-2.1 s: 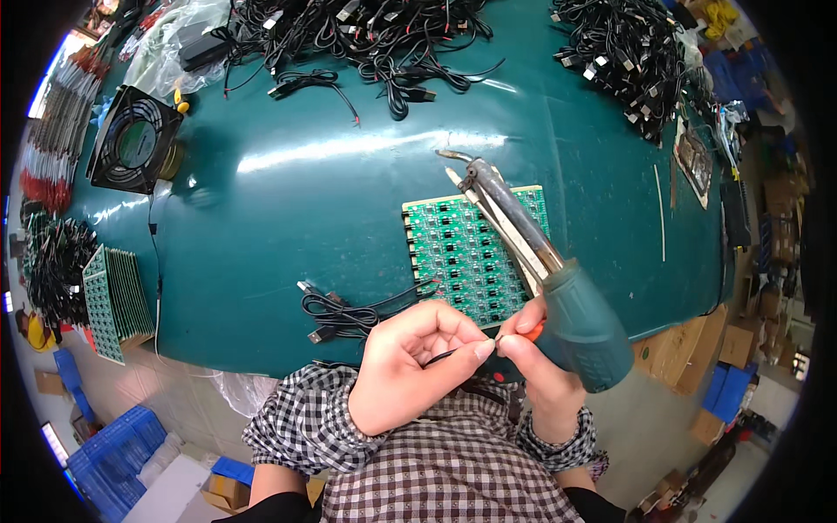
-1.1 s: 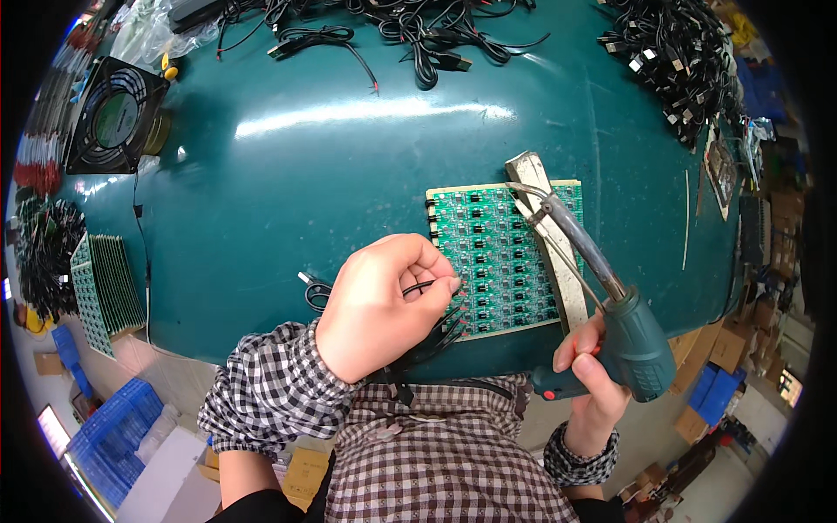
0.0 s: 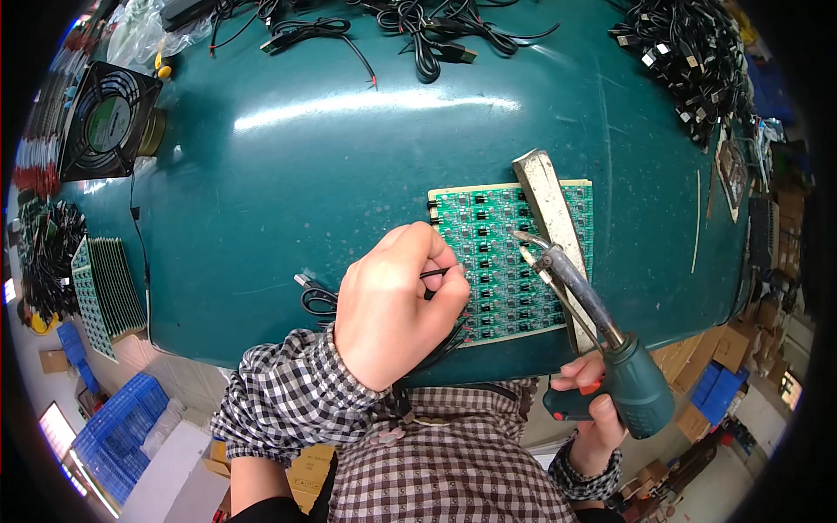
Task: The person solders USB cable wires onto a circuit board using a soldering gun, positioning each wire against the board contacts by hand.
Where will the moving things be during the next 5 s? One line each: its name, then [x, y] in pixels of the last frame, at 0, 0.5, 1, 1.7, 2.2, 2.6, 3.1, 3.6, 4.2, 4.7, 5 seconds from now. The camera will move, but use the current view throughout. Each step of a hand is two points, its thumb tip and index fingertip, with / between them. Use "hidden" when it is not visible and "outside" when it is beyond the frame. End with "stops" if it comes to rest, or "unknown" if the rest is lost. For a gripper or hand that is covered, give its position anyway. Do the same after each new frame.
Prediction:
green soldering gun: [623, 353] [612, 360] [588, 365] [584, 363] [593, 362] [590, 364] [595, 364] [599, 366] [592, 371] [584, 373] [583, 373]
right hand: [600, 399]/[591, 343] [590, 402]/[578, 374] [547, 411]/[576, 352] [539, 407]/[569, 352] [546, 408]/[576, 352] [544, 410]/[575, 352] [553, 413]/[576, 354] [569, 412]/[577, 360] [557, 419]/[579, 359] [550, 419]/[574, 361] [546, 417]/[572, 362]

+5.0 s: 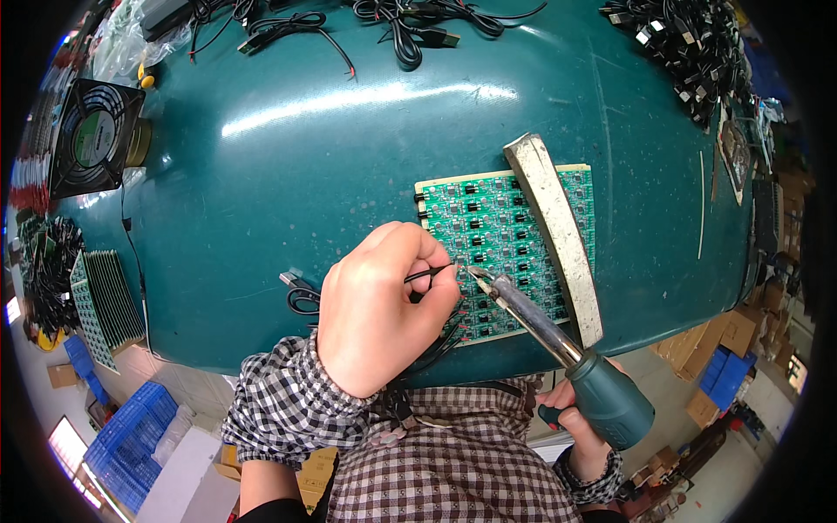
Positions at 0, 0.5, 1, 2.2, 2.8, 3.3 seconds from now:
green soldering gun: [588, 369] [585, 368] [605, 363] [622, 333] [763, 278] [631, 364]
black USB cable: [417, 276] [416, 278] [425, 268] [399, 260] [413, 266] [418, 275]
left hand: [439, 270]/[434, 265] [439, 272]/[434, 266] [445, 264]/[440, 258] [429, 258]/[412, 262] [446, 263]/[432, 258] [443, 268]/[433, 262]
right hand: [550, 416]/[576, 357] [544, 417]/[573, 359] [567, 412]/[590, 354] [612, 366]/[595, 355] [753, 274]/[748, 258] [613, 410]/[606, 352]

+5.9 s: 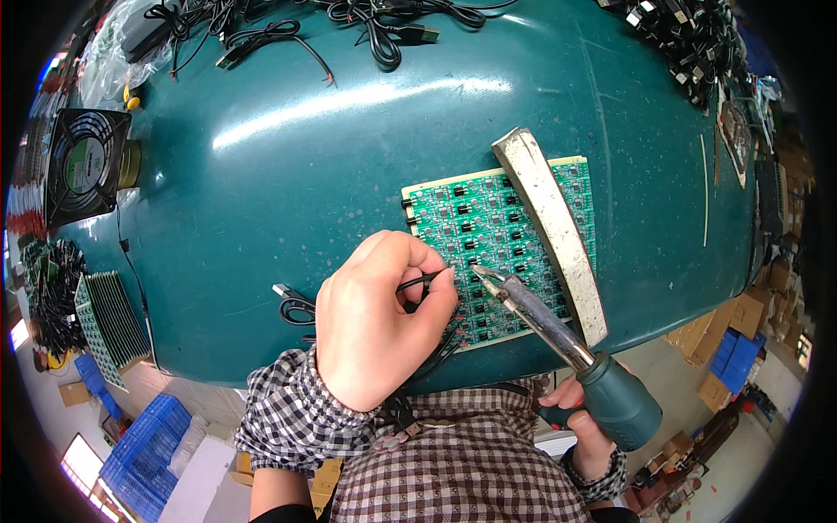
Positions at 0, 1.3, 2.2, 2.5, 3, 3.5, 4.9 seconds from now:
green soldering gun: [598, 373] [692, 267] [692, 268] [725, 298] [674, 322] [608, 285] [633, 333]
black USB cable: [413, 282] [352, 322] stops
black USB cable: [263, 37] [263, 37] [330, 102] [426, 354] [520, 390] [530, 393] [500, 397]
left hand: [442, 279]/[428, 272] [317, 192]/[304, 150] [321, 108]/[307, 98] [428, 362]/[443, 337] [540, 396]/[536, 378] [547, 410]/[547, 392] [535, 385]/[526, 373]
right hand: [556, 423]/[581, 363] [696, 290]/[672, 260] [693, 288]/[674, 255] [632, 374]/[677, 266] [572, 360]/[611, 338] [566, 364]/[580, 293] [555, 359]/[605, 316]

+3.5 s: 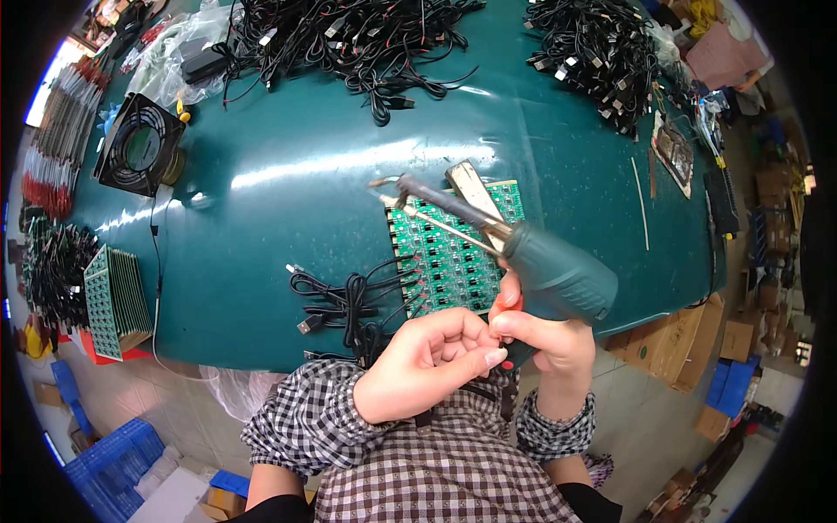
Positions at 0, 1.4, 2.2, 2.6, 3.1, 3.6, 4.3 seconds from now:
green soldering gun: [526, 251] [565, 300] [529, 308] [532, 301] [519, 290] [609, 305] [591, 306]
black USB cable: [476, 335] [457, 354] [447, 350] [464, 328] [446, 330] [341, 356] [383, 239]
left hand: [495, 357]/[495, 347] [488, 349]/[479, 339] [468, 339]/[457, 333] [467, 327]/[457, 328] [446, 327]/[439, 323] [374, 345]/[366, 339] [403, 250]/[398, 242]
right hand: [503, 312]/[508, 262] [503, 328]/[539, 289] [495, 327]/[543, 286] [492, 325]/[550, 281] [488, 322]/[541, 276] [537, 337]/[565, 315] [570, 348]/[570, 291]

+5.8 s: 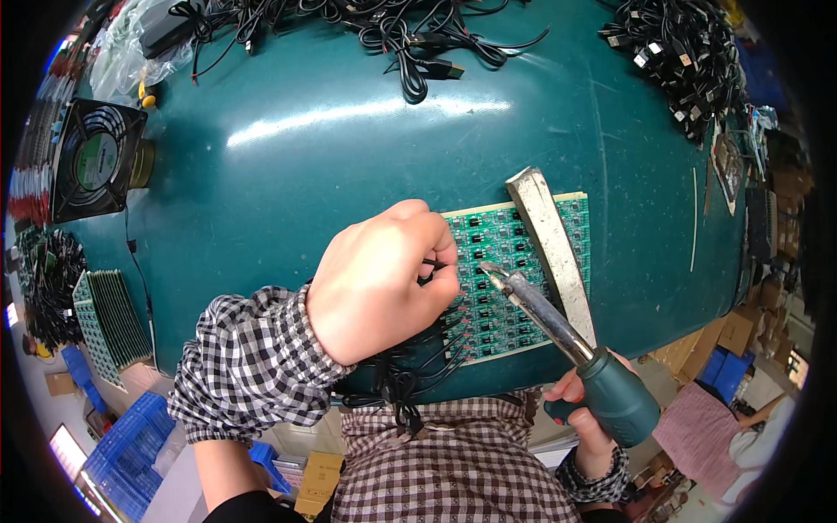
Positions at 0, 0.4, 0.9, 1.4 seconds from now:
green soldering gun: [599, 369] [590, 368] [582, 366] [594, 362]
right hand: [564, 418]/[588, 348] [553, 421]/[580, 352] [543, 418]/[573, 349] [555, 413]/[579, 346]

